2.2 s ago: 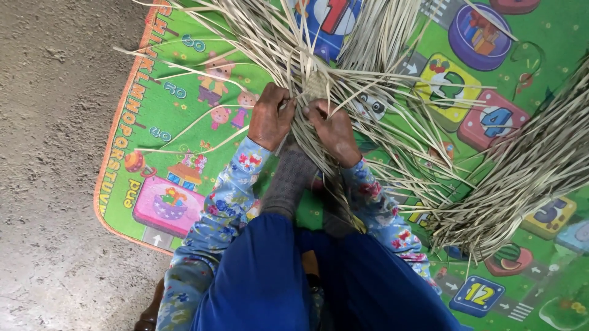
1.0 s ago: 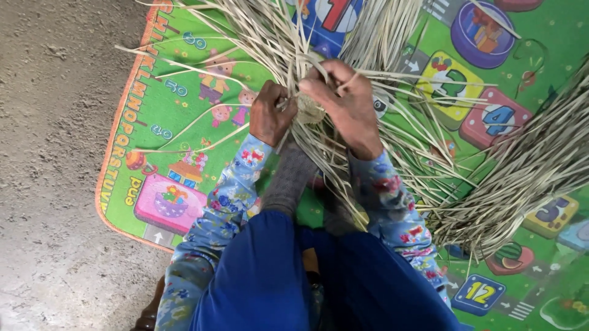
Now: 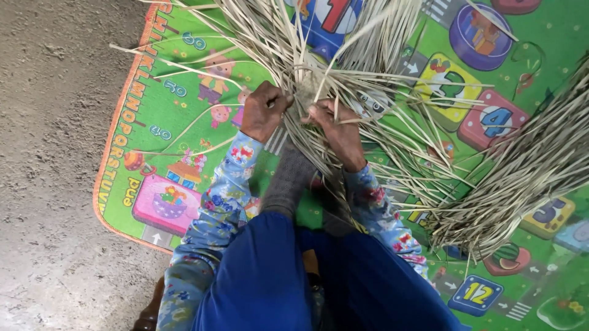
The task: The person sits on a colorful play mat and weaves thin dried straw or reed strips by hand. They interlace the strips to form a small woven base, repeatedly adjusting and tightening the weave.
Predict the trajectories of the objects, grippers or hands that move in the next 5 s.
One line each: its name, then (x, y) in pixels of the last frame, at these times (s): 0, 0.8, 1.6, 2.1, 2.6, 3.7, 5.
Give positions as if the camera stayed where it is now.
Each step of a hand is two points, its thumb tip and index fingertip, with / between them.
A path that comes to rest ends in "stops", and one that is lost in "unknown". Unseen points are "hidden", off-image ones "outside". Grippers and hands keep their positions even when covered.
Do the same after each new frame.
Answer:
left hand: (288, 94)/(283, 103) (294, 95)/(285, 99) (299, 99)/(293, 95) (299, 100)/(297, 93) (296, 93)/(287, 100) (267, 47)/(268, 44) (289, 90)/(276, 83)
right hand: (309, 106)/(307, 108) (307, 100)/(304, 110) (308, 88)/(308, 80) (298, 99)/(300, 78) (295, 108)/(302, 95) (310, 130)/(306, 104) (301, 128)/(305, 95)

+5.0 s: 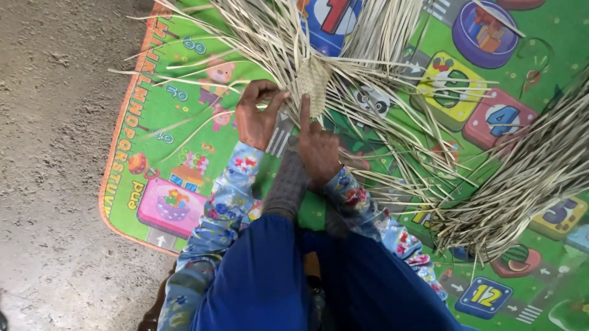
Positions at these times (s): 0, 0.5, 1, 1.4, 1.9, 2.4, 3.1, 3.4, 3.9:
woven straw base with loose strands: (311, 85) (307, 86) (302, 80) (299, 80) (307, 90) stops
left hand: (288, 95)/(275, 88) (287, 87)/(270, 99) (294, 85)/(290, 80) (289, 90)/(274, 73) (289, 81)/(258, 58) (288, 109)/(278, 107) (276, 98)/(279, 94) (273, 101)/(279, 96) (278, 107)/(281, 103)
right hand: (301, 132)/(304, 99) (278, 139)/(297, 103) (296, 106)/(291, 81) (295, 96)/(290, 81) (237, 173)/(229, 162) (313, 98)/(299, 84) (292, 115)/(291, 111) (294, 117)/(295, 115) (295, 106)/(288, 107)

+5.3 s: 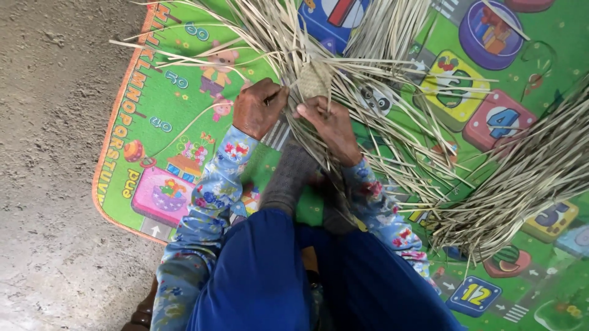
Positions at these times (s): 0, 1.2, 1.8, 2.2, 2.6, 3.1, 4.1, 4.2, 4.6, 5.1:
left hand: (287, 91)/(283, 97) (297, 100)/(290, 102) (293, 97)/(287, 102) (291, 93)/(282, 103) (293, 91)/(281, 101) (290, 93)/(281, 100) (290, 92)/(289, 93) stops
right hand: (300, 106)/(299, 106) (297, 88)/(293, 93) (292, 82)/(295, 76) (308, 106)/(304, 110) (310, 103)/(312, 103) (303, 102)/(306, 103) (307, 93)/(303, 96) (305, 104)/(302, 111) (315, 102)/(312, 101) (301, 108)/(311, 98)

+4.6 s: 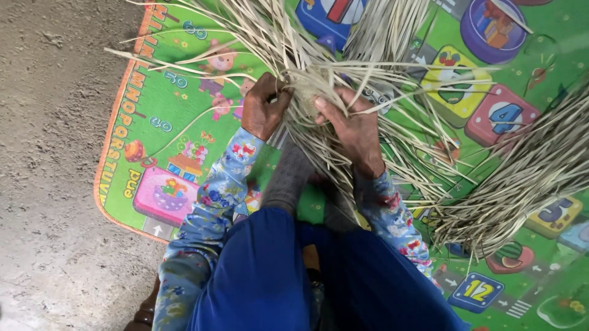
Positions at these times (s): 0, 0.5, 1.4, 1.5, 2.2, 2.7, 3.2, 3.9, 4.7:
left hand: (292, 87)/(288, 92) (291, 86)/(288, 87) (297, 94)/(294, 90) (296, 93)/(294, 89) (297, 91)/(288, 90) (296, 84)/(288, 93) (299, 83)/(288, 85) (279, 70)/(279, 56) (272, 80)/(272, 78)
right hand: (314, 100)/(311, 99) (300, 106)/(310, 96) (301, 79)/(310, 60) (306, 78)/(311, 61) (301, 79)/(306, 63) (318, 99)/(333, 80) (284, 122)/(301, 92) (297, 130)/(302, 98) (287, 130)/(302, 93)

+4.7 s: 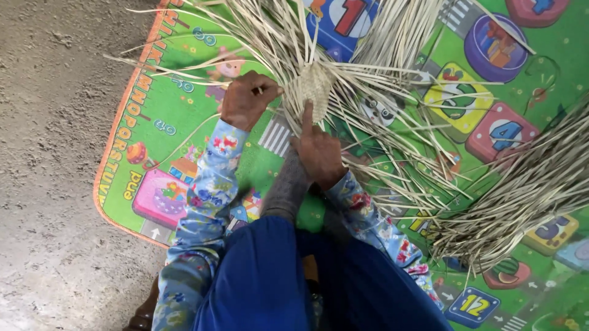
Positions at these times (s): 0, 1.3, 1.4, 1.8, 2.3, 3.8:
left hand: (279, 90)/(279, 88) (285, 82)/(282, 77) (289, 81)/(281, 71) (311, 76)/(303, 79) (303, 80)/(297, 79) (177, 92)/(205, 103)
right hand: (291, 139)/(308, 103) (368, 106)/(386, 86) (370, 104)/(389, 83) (330, 89)/(323, 71) (314, 81)/(307, 67) (306, 77)/(302, 74)

